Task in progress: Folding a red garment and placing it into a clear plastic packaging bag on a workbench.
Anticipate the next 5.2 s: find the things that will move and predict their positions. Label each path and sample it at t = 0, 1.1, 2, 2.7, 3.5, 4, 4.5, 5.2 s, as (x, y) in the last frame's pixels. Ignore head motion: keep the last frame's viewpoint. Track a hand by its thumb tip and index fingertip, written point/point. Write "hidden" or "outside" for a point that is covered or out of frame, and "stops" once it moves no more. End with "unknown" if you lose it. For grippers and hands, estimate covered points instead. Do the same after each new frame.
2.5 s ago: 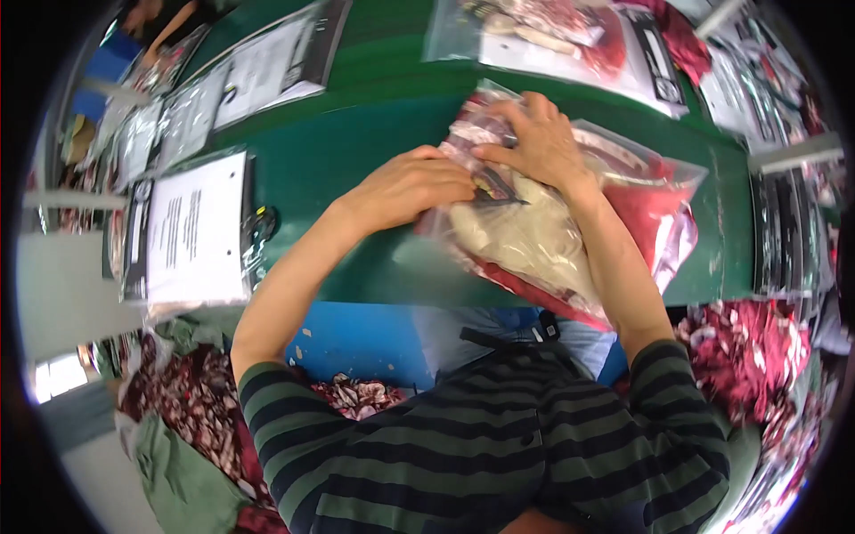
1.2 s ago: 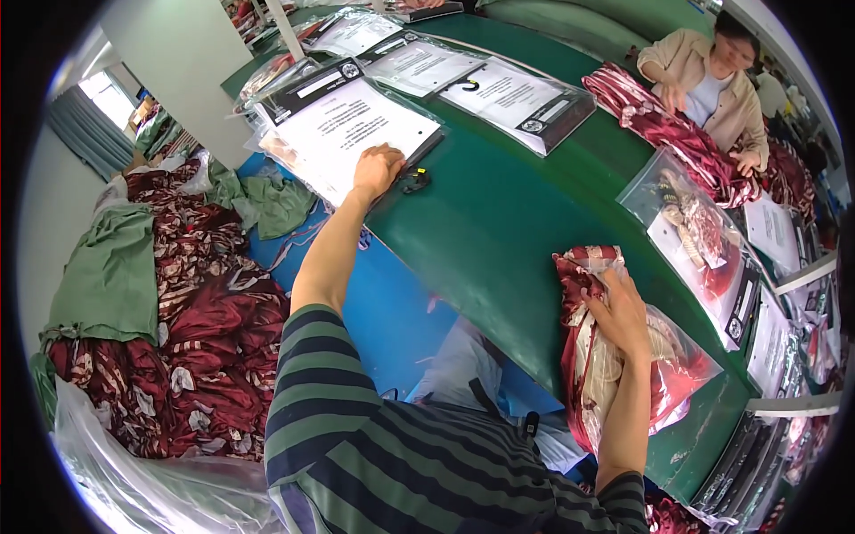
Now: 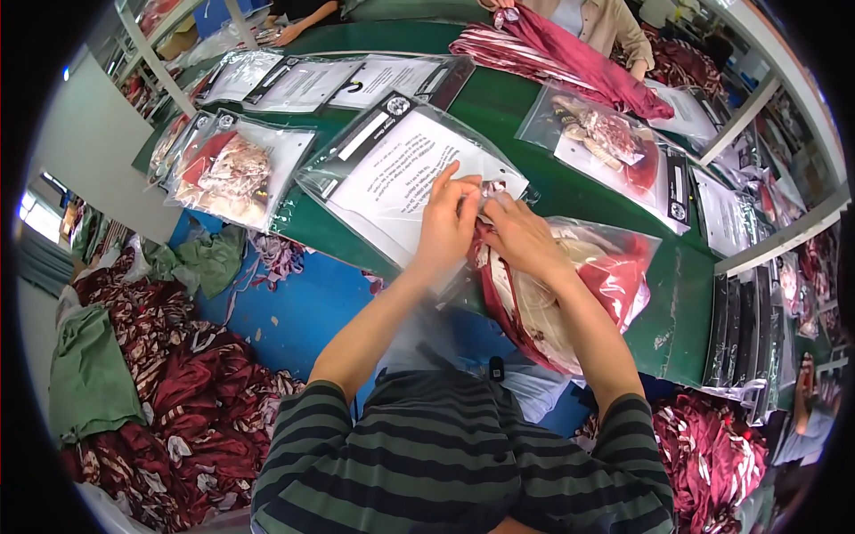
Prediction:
folded red garment bundle with cream accessories: (561, 283) (459, 205) (498, 229) (486, 231) (480, 236) (469, 213) (462, 202) (473, 205)
clear plastic packaging bag with black and white insert: (401, 180) (362, 145) (404, 197) (384, 179) (399, 157) (397, 159) (392, 176) (406, 175)
left hand: (471, 194)/(473, 193) (395, 235)/(360, 214) (331, 196)/(331, 185) (355, 152)/(366, 155) (360, 150)/(370, 153) (367, 147)/(371, 162) (375, 132)/(374, 143) (374, 141)/(375, 152)
right hand: (490, 233)/(491, 212) (392, 140)/(405, 131) (434, 176)/(430, 151) (435, 206)/(414, 180) (429, 201)/(414, 180) (413, 183)/(389, 148) (400, 159)/(404, 135) (431, 144)/(427, 130)

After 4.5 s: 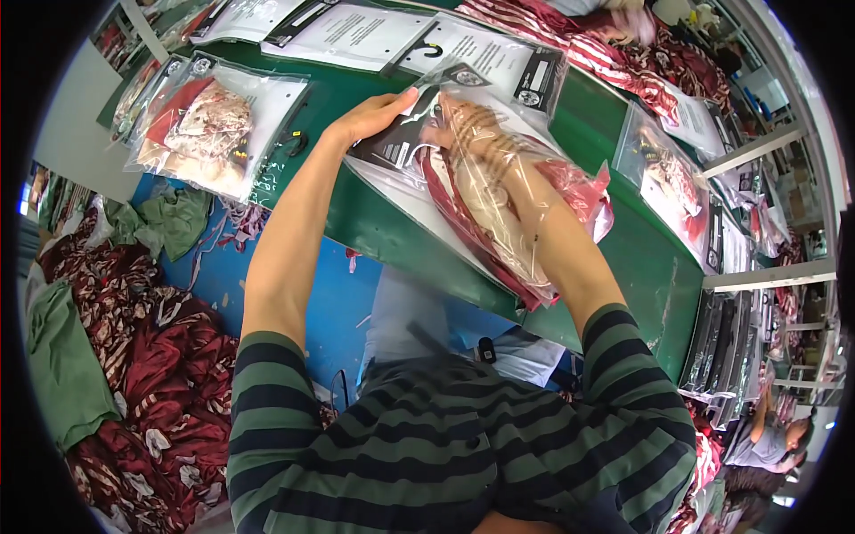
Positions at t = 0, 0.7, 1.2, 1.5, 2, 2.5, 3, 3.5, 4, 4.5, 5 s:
folded red garment bundle with cream accessories: (505, 200) (513, 203) (490, 193) (506, 195) (506, 201) (497, 204) (500, 206) (508, 218) (513, 224) (478, 229) (425, 241)
clear plastic packaging bag with black and white insert: (465, 180) (479, 183) (460, 175) (470, 181) (471, 187) (473, 193) (474, 197) (489, 212) (504, 217) (463, 223) (416, 233)
left hand: (416, 94)/(403, 103) (410, 104)/(401, 114) (425, 60)/(416, 67) (431, 83)/(427, 95) (426, 92)/(417, 91) (430, 85)/(426, 95) (419, 98)/(410, 98) (417, 118)/(406, 110) (577, 230)/(569, 194) (505, 288)/(520, 266) (399, 329)/(373, 313)
right hand: (440, 133)/(446, 103) (477, 120)/(472, 101) (432, 108)/(451, 101) (445, 106)/(469, 99) (457, 144)/(453, 121) (419, 218)/(405, 189) (479, 165)/(466, 132) (541, 212)/(538, 178) (582, 199)/(571, 187) (561, 221)/(561, 209) (528, 236)/(521, 222)

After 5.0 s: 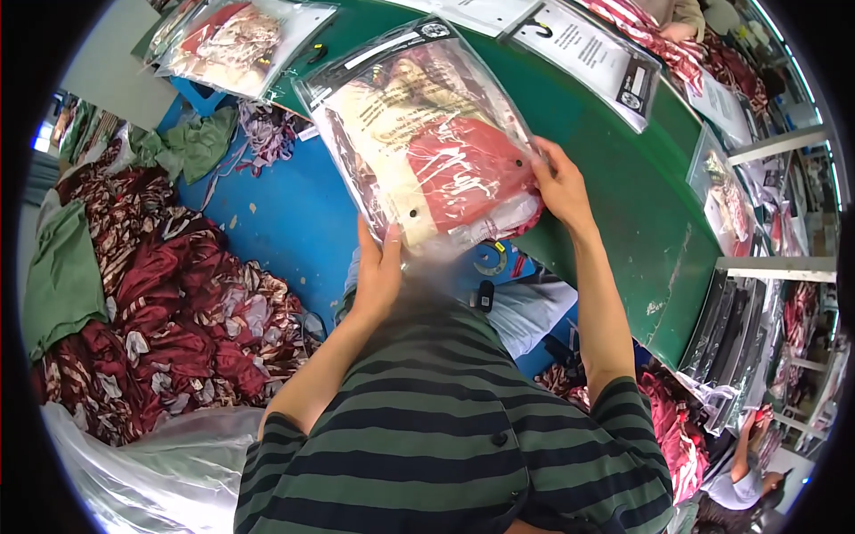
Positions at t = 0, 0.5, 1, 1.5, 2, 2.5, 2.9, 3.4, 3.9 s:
folded red garment bundle with cream accessories: (427, 150) (402, 98) (420, 103) (432, 105) (428, 105) (412, 101) (411, 104) (426, 99) (427, 104)
clear plastic packaging bag with black and white insert: (419, 140) (397, 93) (415, 99) (430, 103) (428, 105) (412, 101) (411, 104) (425, 102) (425, 109)
left hand: (387, 234)/(366, 221) (361, 187)/(361, 194) (474, 134)/(489, 95) (502, 114)/(505, 90) (503, 112)/(502, 86) (489, 134)/(491, 95) (394, 175)/(390, 125) (462, 152)/(479, 94) (464, 120)/(504, 88)
right hand: (536, 162)/(530, 149) (520, 111)/(512, 101) (527, 137)/(523, 140) (502, 139)/(489, 143) (510, 131)/(500, 123) (492, 106)/(481, 94) (497, 108)/(486, 102) (512, 121)/(506, 119) (514, 139)/(516, 131)

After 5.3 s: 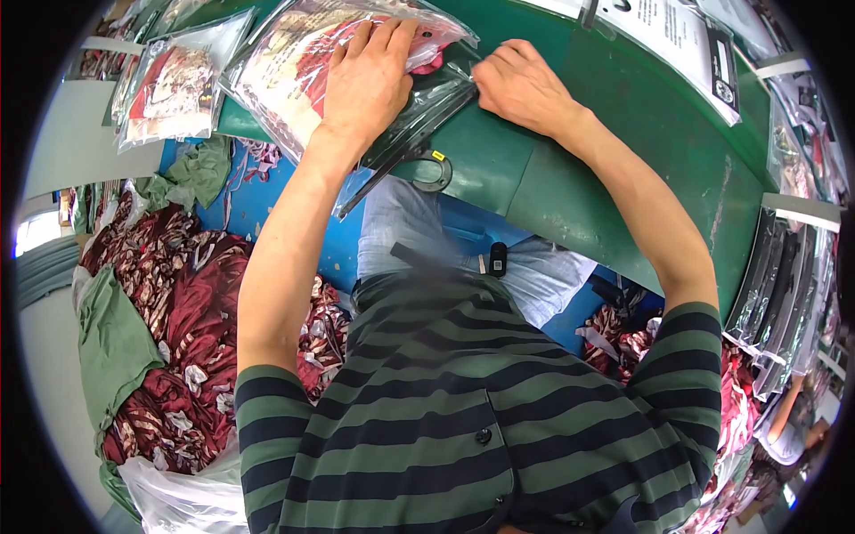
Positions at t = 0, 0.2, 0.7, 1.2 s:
left hand: (395, 71)/(414, 21) (394, 75)/(418, 26) (395, 81)/(417, 31) (425, 113)/(438, 74)
right hand: (480, 84)/(480, 75) (474, 93)/(474, 81) (468, 117)/(464, 108) (482, 114)/(477, 108)

